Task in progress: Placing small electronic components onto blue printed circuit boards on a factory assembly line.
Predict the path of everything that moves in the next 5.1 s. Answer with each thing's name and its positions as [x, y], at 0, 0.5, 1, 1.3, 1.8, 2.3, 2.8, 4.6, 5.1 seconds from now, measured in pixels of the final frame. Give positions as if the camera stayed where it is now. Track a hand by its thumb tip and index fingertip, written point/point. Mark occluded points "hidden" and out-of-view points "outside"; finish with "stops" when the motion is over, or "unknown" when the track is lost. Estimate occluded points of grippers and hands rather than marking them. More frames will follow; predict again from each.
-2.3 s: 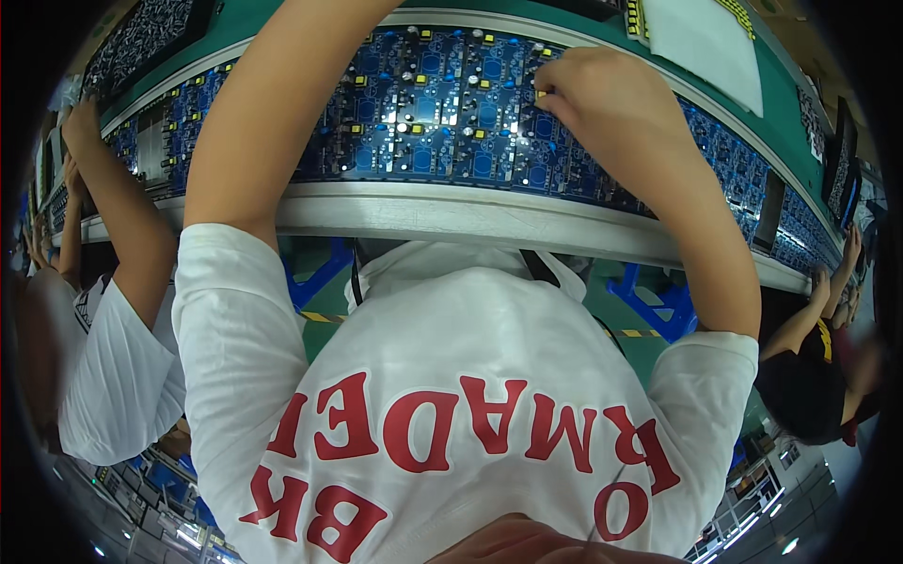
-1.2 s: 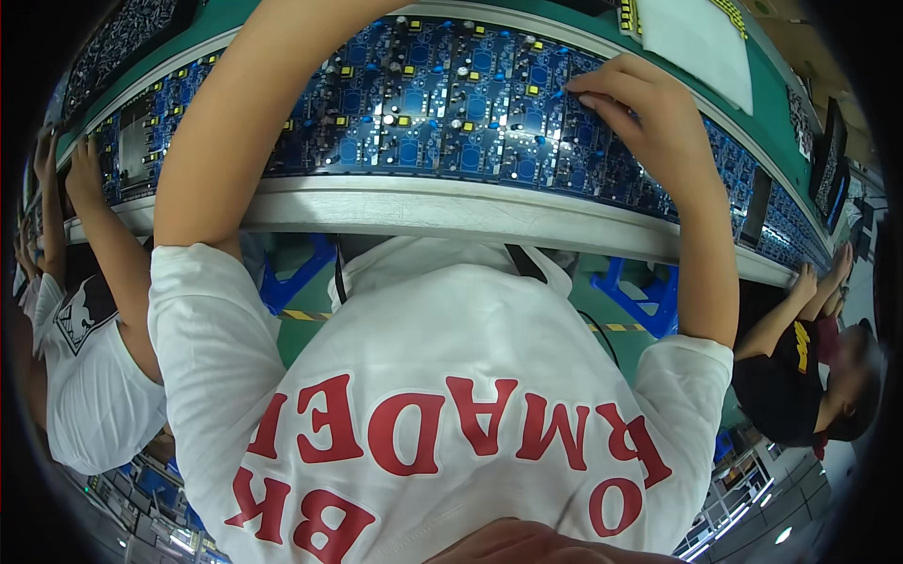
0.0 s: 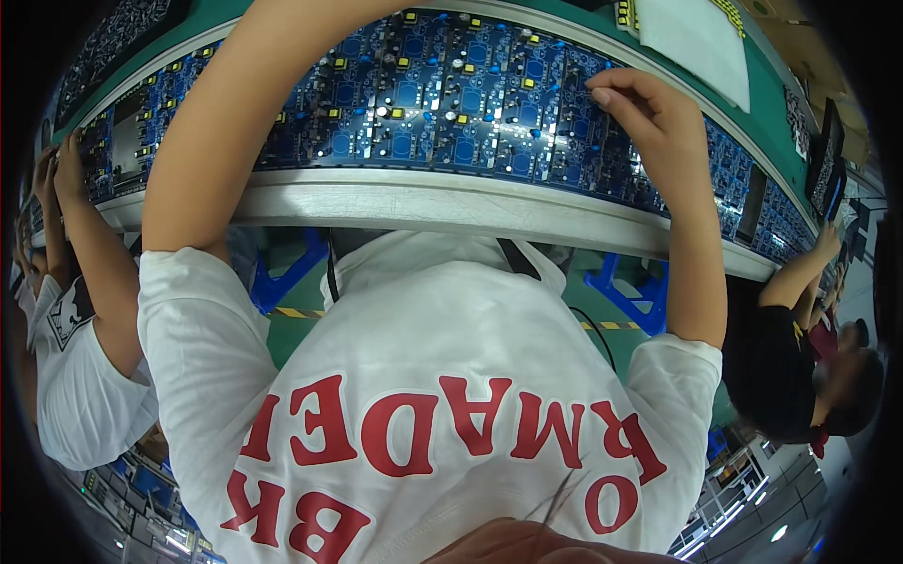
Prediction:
dark cylindrical capacitor: hidden hidden hidden hidden hidden [501, 46] [482, 55] [506, 75] [504, 73]
left hand: outside outside outside [507, 1]/outside [490, 9]/outside [498, 44]/[506, 33] [462, 48]/[477, 38] [490, 69]/[496, 56] [487, 69]/[491, 57]
right hand: [596, 93]/[587, 80] [592, 90]/[582, 75] [584, 89]/[576, 76] [581, 88]/[574, 75] [583, 87]/[576, 74] [575, 89]/[568, 72] [582, 89]/[579, 85] unknown

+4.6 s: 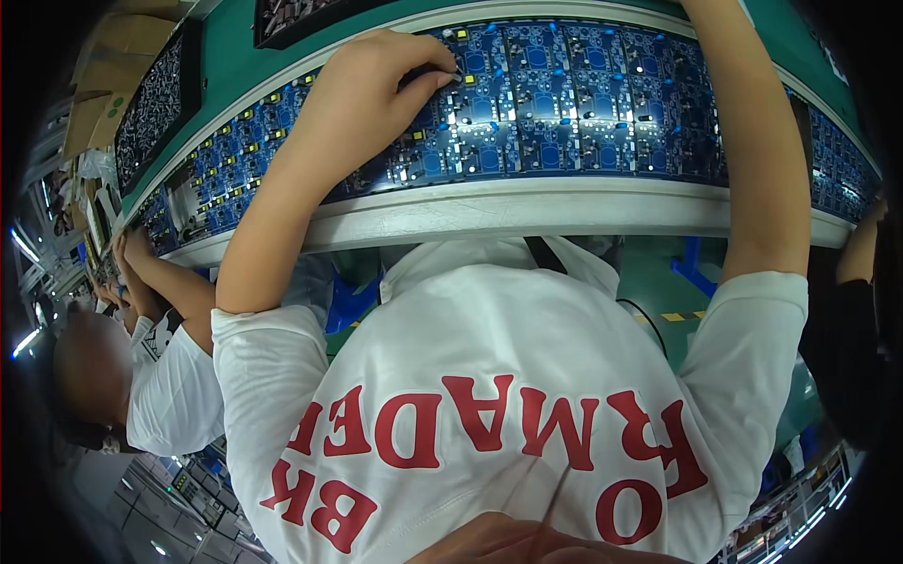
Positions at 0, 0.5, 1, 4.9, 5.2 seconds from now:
left hand: [443, 77]/[447, 62] [443, 77]/[444, 65] [445, 43]/[453, 22] [442, 117]/[464, 104] outside

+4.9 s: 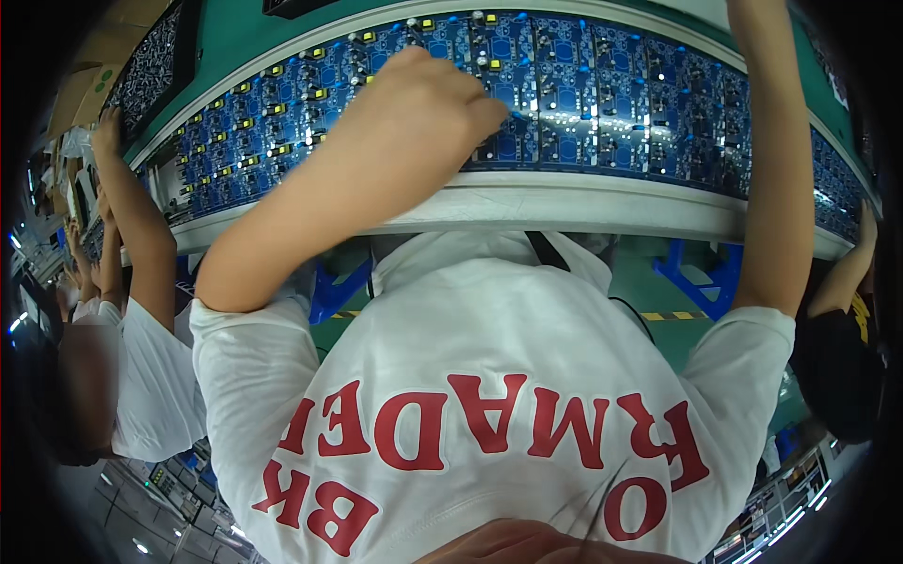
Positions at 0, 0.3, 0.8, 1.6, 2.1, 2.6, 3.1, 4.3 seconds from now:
small yellow-topped component: hidden [574, 25] [555, 26] stops
left hand: [470, 107]/[493, 97] outside outside [518, 22]/[528, 13] [525, 18]/[539, 4] [531, 18]/[544, 7] outside outside

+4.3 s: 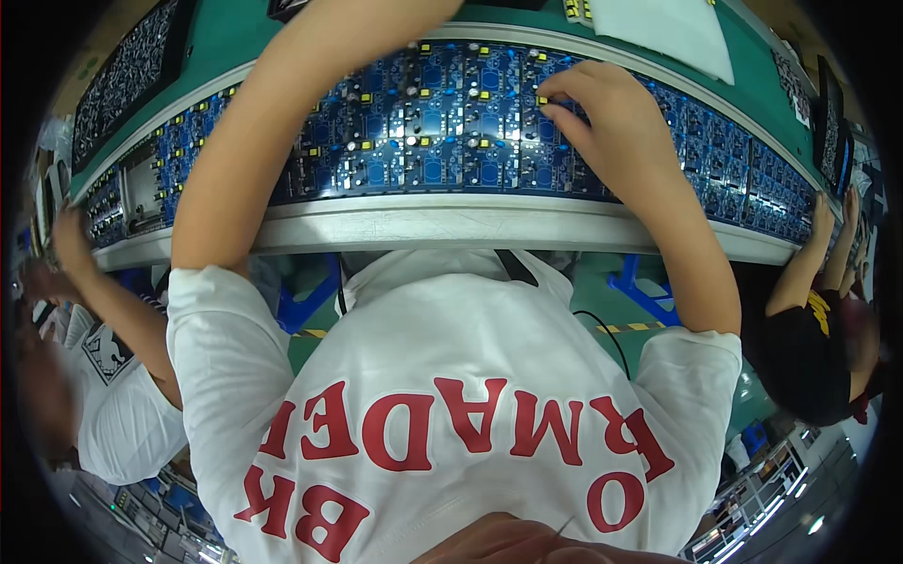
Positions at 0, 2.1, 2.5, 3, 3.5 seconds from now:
small yellow-topped component: hidden hidden [585, 99] [538, 144] [541, 144]
left hand: outside [489, 101]/[518, 90] [494, 93]/[521, 83] outside outside
right hand: [548, 100]/[547, 82] outside [583, 107]/[573, 81] [544, 148]/[541, 135] [547, 154]/[545, 141]

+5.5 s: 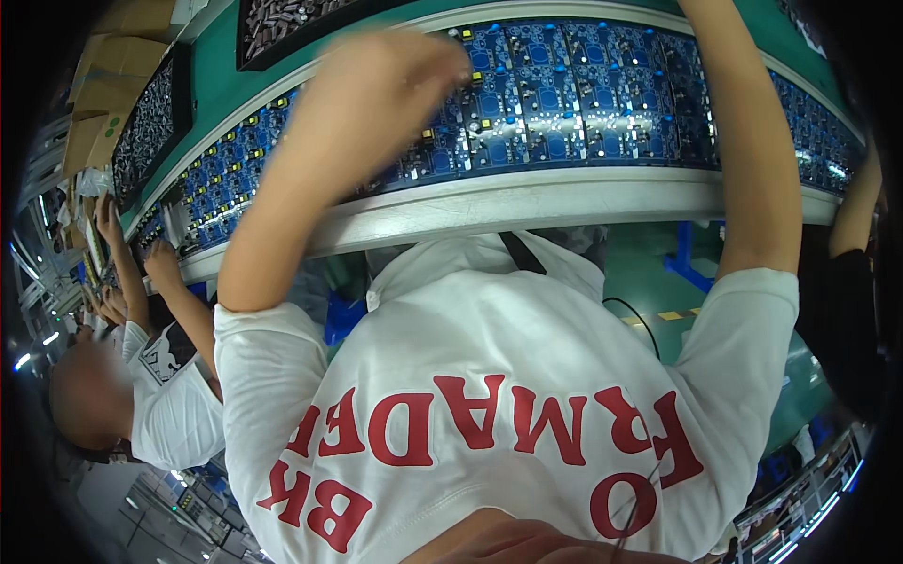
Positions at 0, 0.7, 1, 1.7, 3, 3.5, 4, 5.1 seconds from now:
small yellow-topped component: hidden [525, 27] [521, 30] [498, 31] stops
small yellow-topped component: hidden hidden hidden hidden outside [572, 19] [568, 21] [506, 74]
dark cylindrical capacitor: hidden hidden [448, 1] [501, 31] hidden hidden hidden [479, 30]
left hand: [441, 75]/[453, 59] outside outside [485, 29]/[496, 16] [494, 43]/[499, 40] [489, 32]/[496, 30] [485, 42]/[497, 37] [448, 50]/[462, 40]
right hand: outside [536, 30]/[536, 17] [538, 28]/[535, 16] outside outside [583, 27]/[571, 8] [579, 30]/[575, 18] outside

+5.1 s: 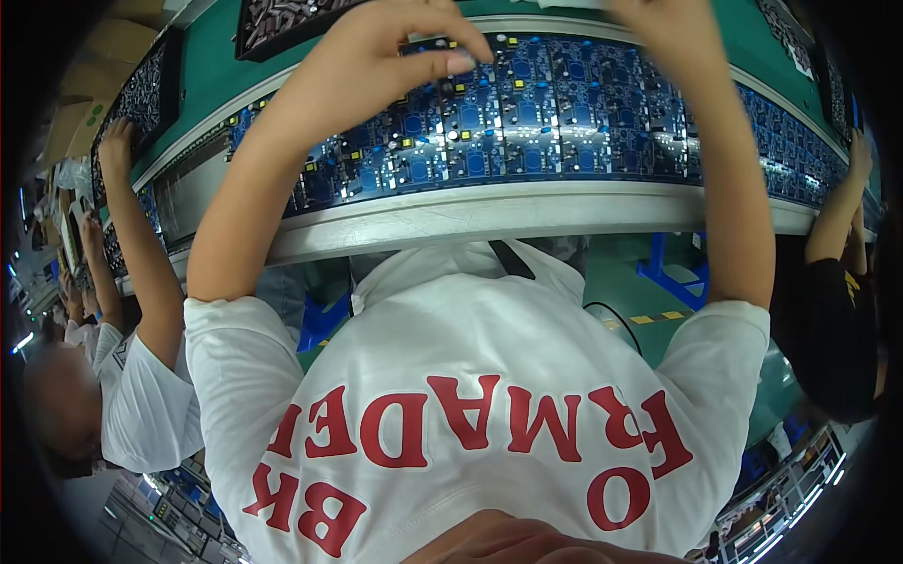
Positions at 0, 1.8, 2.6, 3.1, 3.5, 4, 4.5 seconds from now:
small yellow-topped component: hidden hidden hidden [584, 52] [526, 129] [523, 125] [517, 130]
left hand: [463, 49]/[478, 41] [488, 88]/[521, 74] [490, 84]/[523, 70] [519, 58]/[540, 42] outside outside outside
right hand: outside outside [619, 14]/[620, 3] [590, 65]/[588, 47] [531, 138]/[525, 120] [532, 129]/[527, 115] [529, 138]/[526, 126]

